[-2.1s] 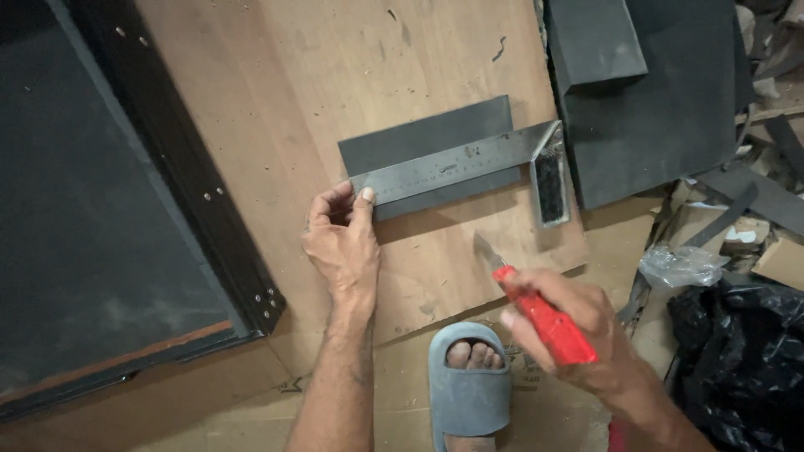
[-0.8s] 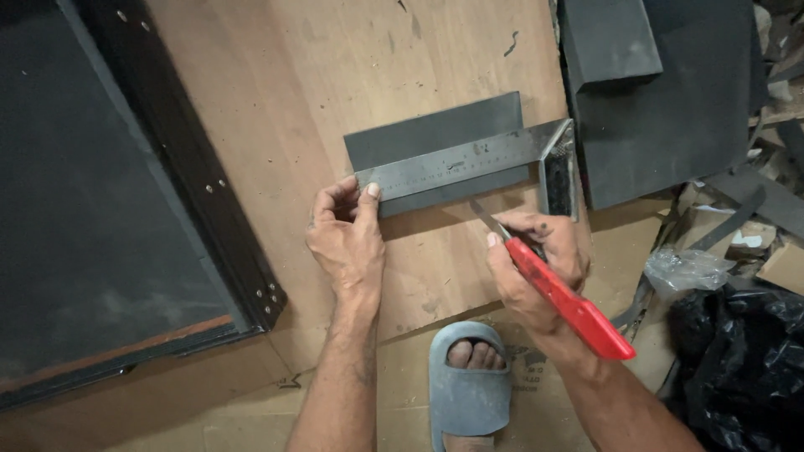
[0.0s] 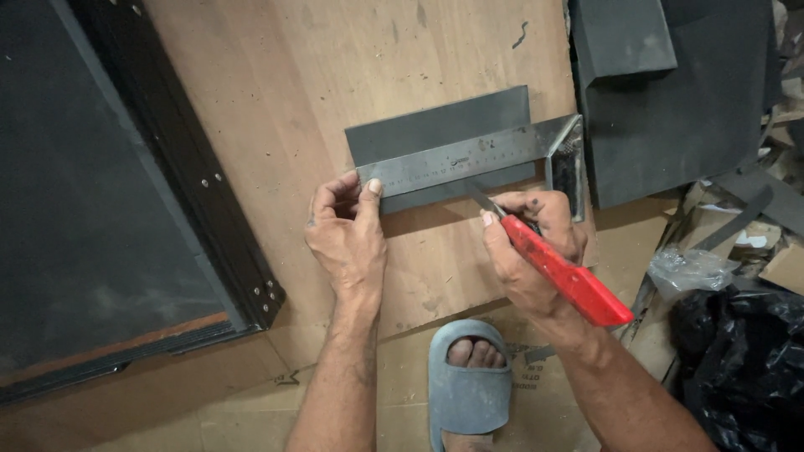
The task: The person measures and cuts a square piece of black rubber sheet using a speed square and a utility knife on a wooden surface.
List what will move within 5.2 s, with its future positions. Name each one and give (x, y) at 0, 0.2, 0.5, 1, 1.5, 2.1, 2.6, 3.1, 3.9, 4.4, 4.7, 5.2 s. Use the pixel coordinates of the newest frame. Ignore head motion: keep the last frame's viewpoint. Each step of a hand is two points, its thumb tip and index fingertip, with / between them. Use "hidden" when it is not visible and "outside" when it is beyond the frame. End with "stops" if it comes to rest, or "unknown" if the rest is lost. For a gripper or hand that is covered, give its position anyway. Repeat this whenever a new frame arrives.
red utility knife: (559, 266) (656, 254) (751, 50) (759, 149) (690, 84) (639, 72) outside outside outside outside outside outside
metal try square: (481, 154) (482, 155) (484, 153) (482, 156) (407, 175) (394, 176) (483, 154) stops
black rectangular rubber strip: (623, 31) (623, 31) (623, 31) (677, 35) (526, 144) (507, 147) (479, 69) (447, 54) (440, 49) (428, 62) stops
right hand: (488, 213)/(501, 199) (556, 194)/(561, 181) (655, 99)/(654, 44) (761, 112)/(763, 99) (630, 131)/(626, 133) (607, 118)/(596, 118) (581, 35)/(594, 20) (538, 6)/outside (530, 16)/outside (527, 29)/(512, 11) (525, 27)/(508, 8) (519, 30)/(503, 11)

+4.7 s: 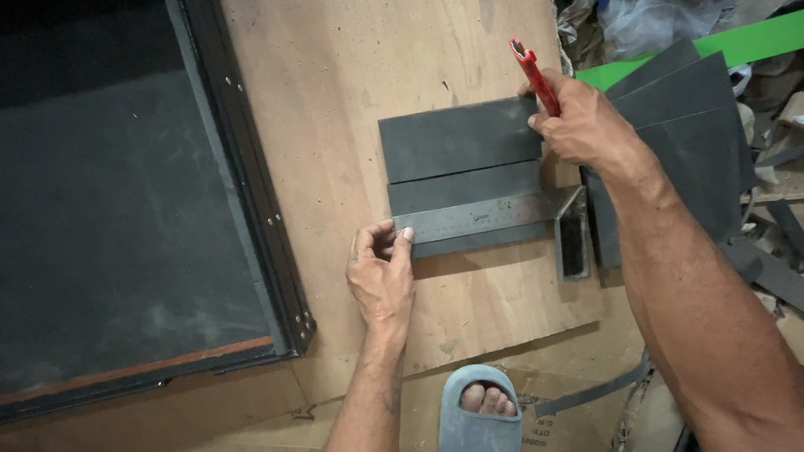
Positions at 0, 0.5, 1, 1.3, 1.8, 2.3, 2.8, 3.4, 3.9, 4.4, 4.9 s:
red utility knife: (538, 82) (534, 83) (534, 82) (533, 83) (672, 71) (569, 236) (562, 248) (558, 291) (544, 280) (531, 270) (520, 260)
metal try square: (502, 212) (502, 215) (502, 211) (502, 211) (513, 222) (540, 249) (536, 289) (527, 325) (534, 284) (539, 258) (509, 274)
black rectangular rubber strip: (467, 197) (467, 197) (467, 197) (467, 197) (467, 197) (467, 197) (467, 197) (469, 198) (481, 194) (459, 165) (436, 96)
black rectangular rubber strip: (460, 139) (458, 139) (456, 139) (456, 140) (459, 138) (459, 138) (459, 138) (459, 138) (460, 126) (447, 89) (422, 17)
left hand: (406, 231)/(394, 226) (406, 231)/(385, 216) (406, 226)/(379, 182) (405, 227)/(379, 182) (404, 227)/(379, 181) (405, 231)/(381, 203) (395, 230)/(378, 216) (446, 270)/(420, 198) (451, 258)/(453, 183) (437, 222)/(439, 148) (459, 174)/(435, 111)
right hand: (538, 117)/(524, 102) (533, 119)/(521, 104) (530, 119)/(518, 102) (530, 119)/(520, 103) (623, 116)/(628, 112) (553, 259)/(586, 257) (555, 269)/(580, 267) (552, 307)/(579, 303) unknown

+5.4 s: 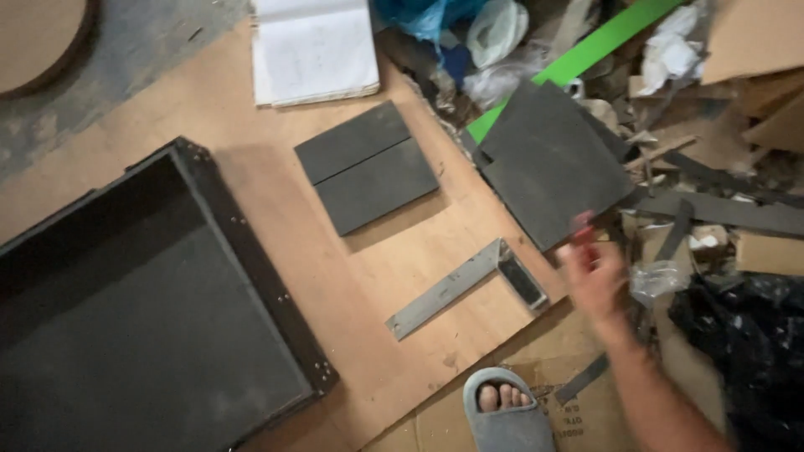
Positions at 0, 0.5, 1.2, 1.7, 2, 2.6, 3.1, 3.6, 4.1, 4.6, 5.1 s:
red utility knife: (584, 241) (655, 209) (514, 278) (628, 265) (554, 265) (476, 272) (491, 257) (492, 261) (546, 283) (517, 301) (588, 262)
metal try square: (460, 282) (460, 282) (481, 265) (532, 281) (459, 289) (393, 297) (397, 289) (399, 286) (453, 285) (430, 299) (496, 241)
black square rubber sheet: (557, 172) (575, 181) (395, 264) (400, 282) (400, 292) (399, 287) (399, 287) (399, 287) (407, 285) (419, 291) (413, 295)
left hand: (275, 333)/(306, 366) (387, 446)/outside (362, 317)/(345, 302) (373, 331)/(355, 316) (361, 345)/(350, 328) (363, 335)/(344, 327) (372, 324)/(358, 322) (372, 325)/(358, 320) (400, 310)/(362, 261) (385, 308)/(364, 302) (423, 289)/(417, 248)
right hand: (563, 252)/(578, 264) (597, 214)/(621, 221) (517, 289)/(532, 270) (601, 280)/(621, 264) (538, 285)/(550, 260) (473, 278)/(491, 271) (482, 272)/(502, 260) (483, 276)/(505, 265) (527, 309)/(553, 301) (506, 323)/(527, 308) (557, 284)/(586, 282)

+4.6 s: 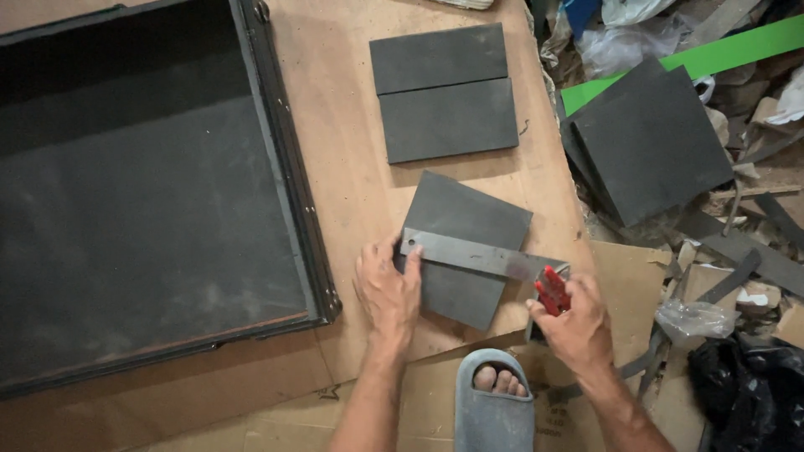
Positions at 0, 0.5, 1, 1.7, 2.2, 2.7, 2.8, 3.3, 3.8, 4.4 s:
red utility knife: (551, 290) (650, 278) (640, 273) (655, 273) (582, 275) (571, 271) (589, 272) (604, 271) (568, 273) (556, 260)
metal try square: (492, 260) (591, 222) (578, 217) (596, 213) (519, 239) (512, 243) (533, 237) (547, 229) (511, 246) (500, 237)
black square rubber sheet: (461, 246) (458, 248) (457, 250) (457, 249) (460, 240) (473, 235) (473, 235) (473, 235) (469, 232) (465, 237)
left hand: (419, 251)/(397, 237) (475, 246)/(477, 199) (451, 305)/(444, 280) (499, 311)/(490, 293) (461, 313)/(425, 260) (414, 232)/(405, 213) (426, 195)/(418, 172) (461, 152)/(444, 93) (435, 241)/(424, 229) (419, 245)/(407, 231)
right hand: (531, 308)/(559, 301) (606, 289)/(636, 297) (597, 284)/(623, 299) (606, 281)/(627, 286) (563, 291)/(582, 295) (555, 288)/(573, 280) (570, 289)/(583, 285) (583, 281)/(596, 281) (557, 285)/(578, 283) (544, 275)/(569, 269)

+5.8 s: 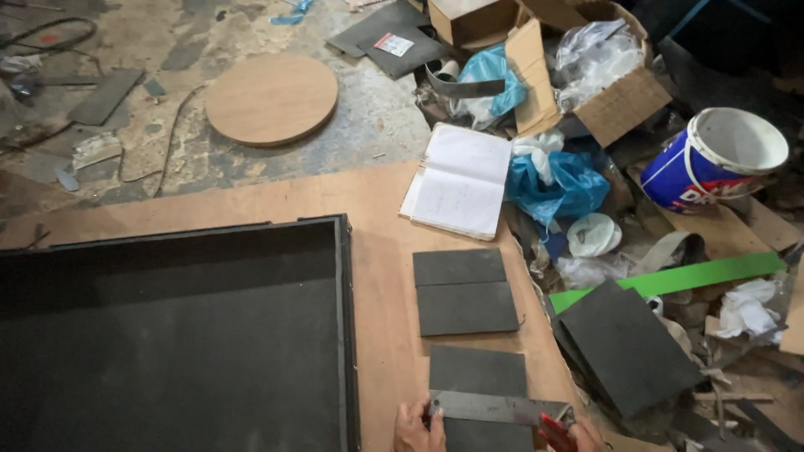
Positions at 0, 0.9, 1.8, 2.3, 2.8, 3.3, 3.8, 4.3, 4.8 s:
red utility knife: (555, 433) (555, 442) outside (564, 451) (567, 448) (663, 448) (607, 415) (592, 401) (584, 403)
metal try square: (505, 409) (507, 409) (508, 411) (509, 412) (508, 411) (528, 419) (513, 415) (507, 409) (507, 409)
right hand: (563, 431)/(572, 430) outside/(574, 451) outside outside outside (605, 431)/(618, 451) (569, 433)/(586, 416) (563, 424)/(579, 420) (568, 429)/(575, 429)

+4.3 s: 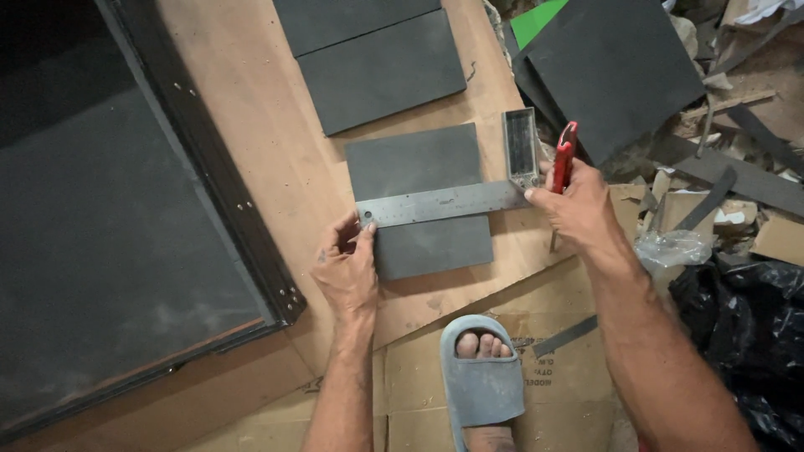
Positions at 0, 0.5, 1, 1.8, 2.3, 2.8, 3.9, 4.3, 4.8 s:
red utility knife: (563, 163) (552, 168) (552, 169) (552, 168) (555, 165) (677, 204) (564, 276) (574, 281) (585, 274)
left hand: (374, 225)/(359, 214) (371, 225)/(357, 214) (370, 225)/(357, 211) (372, 226)/(350, 211) (381, 224)/(373, 209) (388, 220)/(371, 213) (394, 222)/(402, 210) (418, 246)/(405, 210) (420, 246)/(404, 209)
right hand: (526, 198)/(545, 189) (531, 203)/(539, 201) (529, 201)/(535, 191) (527, 204)/(535, 193) (521, 190)/(537, 189) (659, 182)/(641, 209) (501, 259)/(522, 244) (500, 248)/(535, 233) (502, 238)/(533, 227)

